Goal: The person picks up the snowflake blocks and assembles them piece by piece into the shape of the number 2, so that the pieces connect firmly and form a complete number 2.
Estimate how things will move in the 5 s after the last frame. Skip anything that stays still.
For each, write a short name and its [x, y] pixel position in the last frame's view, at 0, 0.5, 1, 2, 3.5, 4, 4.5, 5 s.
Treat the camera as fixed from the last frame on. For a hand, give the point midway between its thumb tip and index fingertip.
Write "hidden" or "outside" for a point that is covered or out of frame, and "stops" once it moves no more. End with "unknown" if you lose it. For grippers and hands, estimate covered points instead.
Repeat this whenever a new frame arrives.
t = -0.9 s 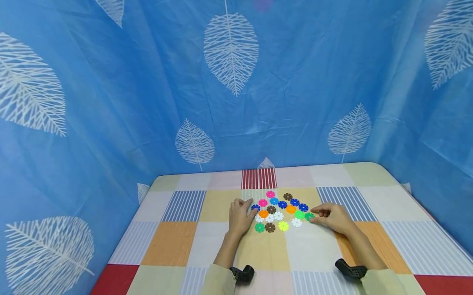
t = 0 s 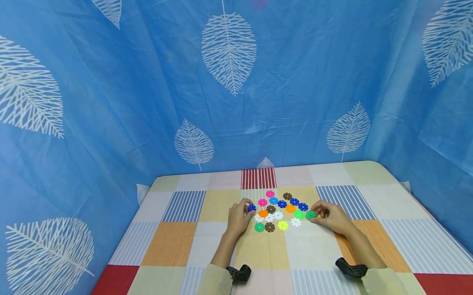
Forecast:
dark blue snowflake block: [251, 208] [248, 208] [262, 210] [265, 217] [257, 212] [257, 215] stops
green snowflake block: [311, 216] [307, 204] [277, 209] [273, 218] [263, 212] [265, 214] stops
brown snowflake block: [270, 227] [270, 227] [270, 227] [270, 227] [270, 226] [276, 214] [273, 215] [273, 216]
left hand: [255, 208] [249, 206] [264, 208] [267, 216] [259, 211] [260, 212] [263, 215] [264, 215]
right hand: [314, 216] [311, 206] [280, 211] [274, 221] [271, 227] [279, 212] stops

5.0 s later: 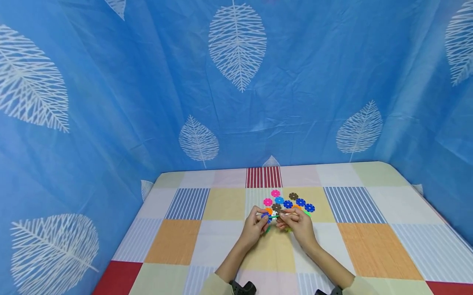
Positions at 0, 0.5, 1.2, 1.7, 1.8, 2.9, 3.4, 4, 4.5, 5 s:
dark blue snowflake block: [267, 218] [266, 222] [262, 224] stops
brown snowflake block: [279, 217] [275, 215] [270, 216] stops
yellow snowflake block: [289, 228] [289, 228] [289, 228] [289, 224] [289, 224] [281, 215] [280, 216] stops
right hand: [283, 214] [283, 213] [286, 212] [291, 226] [290, 227] [285, 217] [284, 218] [282, 222] stops

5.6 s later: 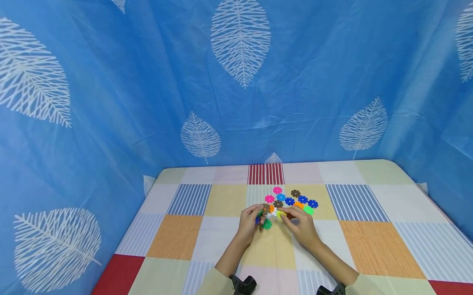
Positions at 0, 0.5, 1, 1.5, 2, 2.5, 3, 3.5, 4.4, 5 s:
yellow snowflake block: [281, 214] [281, 224] [277, 226] [277, 226] [277, 226] [277, 226] [277, 226] [279, 218] stops
green snowflake block: [267, 224] [267, 224] [268, 223] [274, 211] [272, 213] [272, 212] [268, 209] [268, 210] [272, 213] [272, 214]
right hand: [282, 215] [277, 225] [269, 223] [277, 213] [277, 216] [277, 214] [278, 225] [282, 219] [287, 215] [285, 215]

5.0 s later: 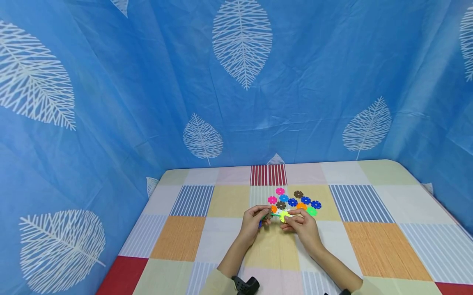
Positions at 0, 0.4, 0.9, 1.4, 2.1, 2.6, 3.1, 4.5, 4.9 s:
dark blue snowflake block: [261, 224] [262, 225] [260, 227] [260, 240] [259, 238] [257, 238] [258, 238] [260, 239] [260, 241]
green snowflake block: hidden hidden [263, 219] [262, 233] stops
yellow snowflake block: [285, 216] [283, 216] [282, 213] [277, 218] [275, 214] stops
green snowflake block: [275, 216] [275, 216] [273, 213] [271, 221] [267, 218] stops
white snowflake block: hidden hidden hidden hidden [306, 221] [302, 219] [284, 214] [277, 209] [279, 211]
right hand: [288, 217] [287, 217] [288, 213] [284, 216] [309, 217] [305, 220] [288, 218] [291, 212] [291, 215]

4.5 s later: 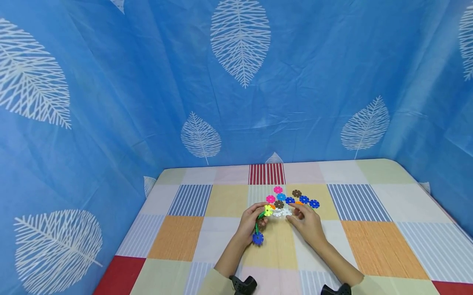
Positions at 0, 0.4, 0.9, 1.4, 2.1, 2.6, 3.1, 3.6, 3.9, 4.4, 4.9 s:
dark blue snowflake block: [258, 238] [259, 240] [258, 239] [259, 240] [258, 242] [262, 243] [261, 243] [261, 243] [264, 247] stops
green snowflake block: [256, 229] [258, 231] [258, 231] [258, 233] [258, 234] [258, 234] [256, 235] [257, 236] [258, 240] stops
brown snowflake block: [261, 223] [262, 225] hidden hidden hidden hidden hidden [256, 228] [254, 233] stops
yellow snowflake block: [268, 211] [270, 212] [268, 211] [268, 212] [268, 214] [264, 213] [260, 214] [261, 214] [257, 217] stops
green snowflake block: [262, 215] [262, 216] [262, 216] hidden hidden [260, 220] [255, 220] [256, 221] [254, 225] [255, 228] [255, 228]
white snowflake block: [275, 209] [277, 211] [276, 211] [276, 212] [275, 213] [270, 210] [266, 210] [267, 211] [262, 212] stops
white snowflake block: [286, 212] [287, 212] [285, 212] [284, 214] [281, 215] [276, 210] [273, 208] [273, 210] [269, 210] stops
right hand: [289, 212] [289, 214] [288, 211] [287, 214] [286, 216] [282, 207] [280, 212] [281, 214] [284, 210] [281, 213] [279, 215]

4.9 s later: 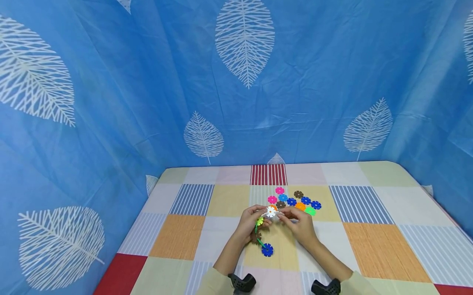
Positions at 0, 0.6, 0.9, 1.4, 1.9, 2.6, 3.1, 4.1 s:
white snowflake block: [271, 212] [269, 211] [266, 209] [261, 211] [260, 211] [263, 212] [264, 213] [266, 214]
white snowflake block: [279, 211] [275, 211] [272, 210] [267, 209] [267, 210] [270, 212] stops

